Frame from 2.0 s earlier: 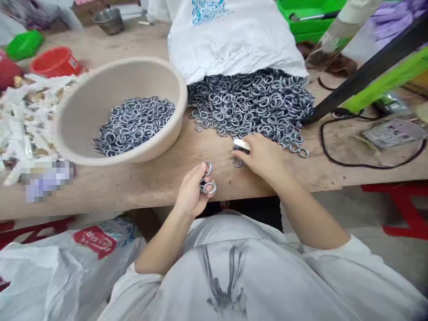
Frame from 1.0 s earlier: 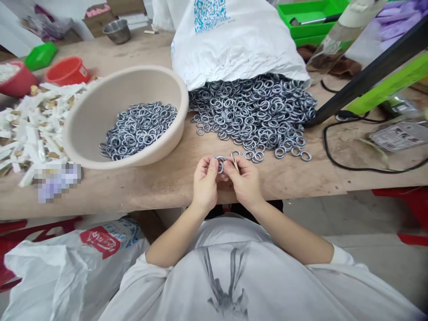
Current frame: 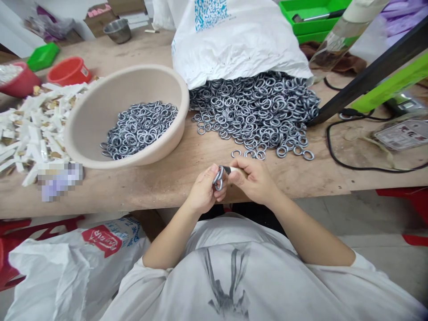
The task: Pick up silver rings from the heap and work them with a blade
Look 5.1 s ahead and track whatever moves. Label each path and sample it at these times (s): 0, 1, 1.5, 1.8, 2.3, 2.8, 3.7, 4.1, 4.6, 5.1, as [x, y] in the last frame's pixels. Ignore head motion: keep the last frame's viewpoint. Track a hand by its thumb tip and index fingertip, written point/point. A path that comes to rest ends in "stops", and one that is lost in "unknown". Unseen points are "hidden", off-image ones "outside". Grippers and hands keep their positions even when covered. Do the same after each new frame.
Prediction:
small blade with cream handle: [233, 170] [241, 167] [245, 166] [236, 172] [235, 182] [235, 181] [243, 160] [237, 165] [235, 168] [240, 162]
bunch of silver rings: [219, 178] [220, 170] [224, 173] [225, 172] [225, 176] [225, 176] [223, 165] [223, 167] [225, 172] [132, 117]
left hand: [220, 162]/[220, 181] [219, 160]/[223, 165] [224, 168]/[223, 175] [226, 168]/[227, 176] [226, 169]/[225, 177] [229, 174]/[227, 181] [215, 165]/[213, 159] [226, 161]/[223, 168] [225, 163]/[222, 175] [138, 117]/[136, 108]
right hand: [223, 171]/[230, 177] [223, 169]/[231, 173] [227, 174]/[228, 167] [221, 177]/[222, 171] [225, 189]/[240, 191] [227, 181]/[244, 186] [225, 163]/[232, 165] [219, 170]/[230, 168] [228, 171]/[234, 177] [234, 166]/[237, 161]

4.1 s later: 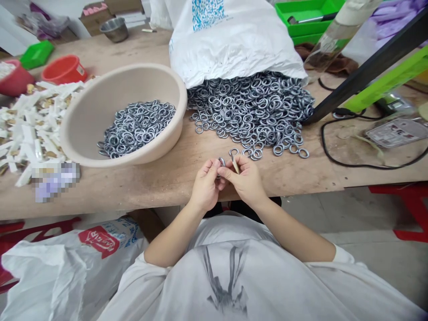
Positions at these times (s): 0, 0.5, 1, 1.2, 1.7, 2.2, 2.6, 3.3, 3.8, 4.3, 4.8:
small blade with cream handle: [235, 163] [233, 166] [238, 160] [234, 161] [244, 167] [235, 174] [239, 153] [234, 162] [232, 172] [250, 153] [241, 161]
bunch of silver rings: [221, 165] [223, 169] [130, 115] hidden hidden hidden hidden hidden hidden hidden hidden
bunch of silver rings: hidden hidden hidden hidden [233, 167] [228, 168] [234, 184] [221, 168] [217, 170] [223, 179] [227, 176]
silver ring: [233, 152] [233, 152] [233, 152] [233, 152] [233, 152] [233, 152] [233, 152] [221, 167] [218, 167] hidden hidden
left hand: [224, 159]/[221, 166] [223, 161]/[220, 173] [136, 115]/[134, 106] [142, 120]/[141, 108] [231, 163]/[231, 178] [232, 166]/[224, 180] [236, 176]/[226, 197] [219, 163]/[220, 166] [221, 160]/[218, 175] [228, 173]/[227, 181] [224, 162]/[231, 174]
right hand: [217, 168]/[228, 166] [226, 168]/[232, 174] [232, 164]/[235, 160] [232, 164]/[232, 161] [231, 167]/[232, 165] [231, 175]/[235, 184] [233, 155]/[240, 173] [221, 157]/[225, 165] [223, 174]/[234, 179] [239, 156]/[246, 156] [229, 161]/[232, 169]

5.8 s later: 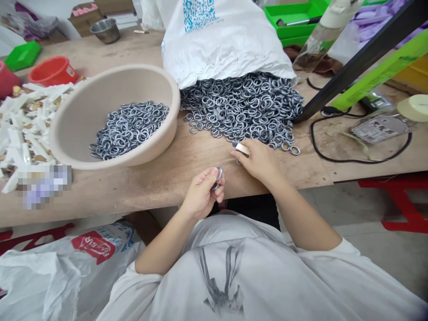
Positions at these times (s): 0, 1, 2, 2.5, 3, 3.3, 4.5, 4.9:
small blade with cream handle: [241, 148] [226, 167] [203, 151] [226, 179] [227, 217] [243, 152] [256, 194] [246, 151]
bunch of silver rings: [218, 177] [215, 178] [176, 167] [210, 195] [216, 221] [208, 225] [237, 197] [234, 206]
left hand: [223, 168]/[221, 182] [219, 160]/[216, 168] [188, 159]/[190, 163] [215, 185]/[215, 192] [223, 215]/[217, 215] [218, 223]/[213, 220] [247, 187]/[238, 193] [242, 198]/[233, 204]
right hand: [231, 152]/[237, 154] [215, 164]/[219, 168] [197, 159]/[200, 158] [210, 188]/[211, 180] [221, 229]/[236, 226] [232, 159]/[237, 158] [254, 203]/[246, 200] [239, 155]/[244, 157]

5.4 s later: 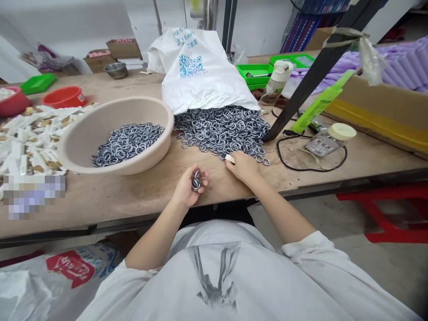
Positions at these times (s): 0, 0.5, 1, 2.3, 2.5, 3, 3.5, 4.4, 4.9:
small blade with cream handle: [229, 159] [224, 176] [222, 178] [232, 163] [224, 171] [214, 185] [226, 162] [223, 177] [219, 183]
bunch of silver rings: [197, 180] [207, 185] [205, 187] [197, 190] [207, 188] [202, 189] [197, 190] hidden hidden
left hand: [201, 164]/[201, 171] [213, 173]/[210, 182] [207, 176]/[209, 185] [202, 175]/[197, 188] [211, 178]/[206, 184] [207, 178]/[205, 187] [198, 179]/[196, 187] [205, 176]/[209, 187] [209, 181]/[210, 191]
right hand: [229, 159]/[231, 161] [206, 186]/[213, 178] [209, 184]/[207, 180] [224, 166]/[227, 170] [215, 169]/[215, 178] [211, 187]/[219, 194] [220, 163]/[224, 164] [211, 180]/[212, 183] [207, 192]/[208, 182]

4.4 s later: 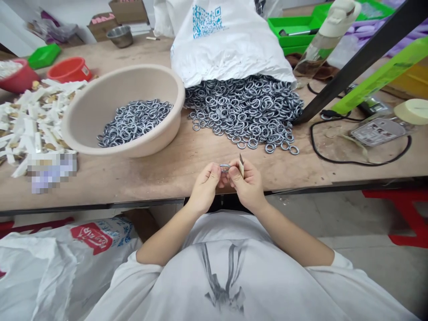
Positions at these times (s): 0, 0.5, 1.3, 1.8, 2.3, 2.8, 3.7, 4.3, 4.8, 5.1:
small blade with cream handle: [241, 166] [236, 173] [228, 171] [240, 145] [231, 171] [230, 172] [235, 139] [231, 161] [224, 176] [231, 149]
bunch of silver rings: [225, 167] [224, 172] [224, 181] [205, 173] [219, 172] [215, 174] [213, 175] [215, 174] [216, 178] [222, 188]
left hand: [220, 164]/[223, 176] [225, 169]/[224, 181] [225, 174]/[221, 189] [211, 161]/[213, 166] [215, 164]/[219, 177] [216, 161]/[216, 179] [215, 167]/[215, 173] [217, 161]/[216, 177] [218, 165]/[215, 177] [224, 174]/[219, 189]
right hand: [227, 169]/[226, 172] [222, 183]/[222, 171] [226, 170]/[233, 182] [232, 148]/[235, 154] [220, 174]/[222, 168] [220, 177]/[222, 178] [234, 143]/[238, 141] [218, 166]/[224, 173] [219, 180]/[231, 188] [227, 151]/[232, 158]

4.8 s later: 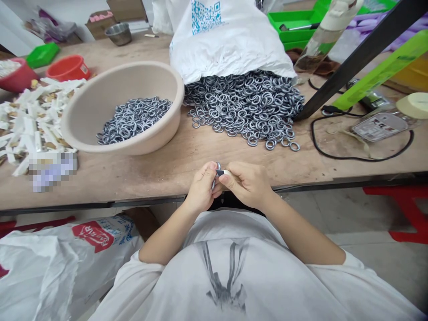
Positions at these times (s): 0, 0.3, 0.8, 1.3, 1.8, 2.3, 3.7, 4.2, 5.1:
small blade with cream handle: [224, 173] [231, 146] [223, 137] [231, 159] [234, 160] [237, 163] [240, 172] [234, 174] [226, 176]
bunch of silver rings: [216, 175] [222, 185] [197, 168] [218, 165] [223, 169] [220, 166] [219, 175] [220, 174] [218, 171]
left hand: [218, 161]/[215, 174] [224, 170]/[219, 186] [199, 157]/[202, 158] [220, 155]/[220, 167] [219, 162]/[223, 171] [216, 162]/[220, 170] [219, 167]/[221, 177] [221, 165]/[224, 173] [220, 158]/[218, 174]
right hand: [219, 177]/[231, 185] [227, 148]/[232, 155] [225, 138]/[229, 136] [223, 162]/[222, 163] [225, 166]/[223, 163] [224, 164]/[222, 161] [229, 178]/[225, 169] [219, 183]/[215, 166] [220, 184]/[232, 187]

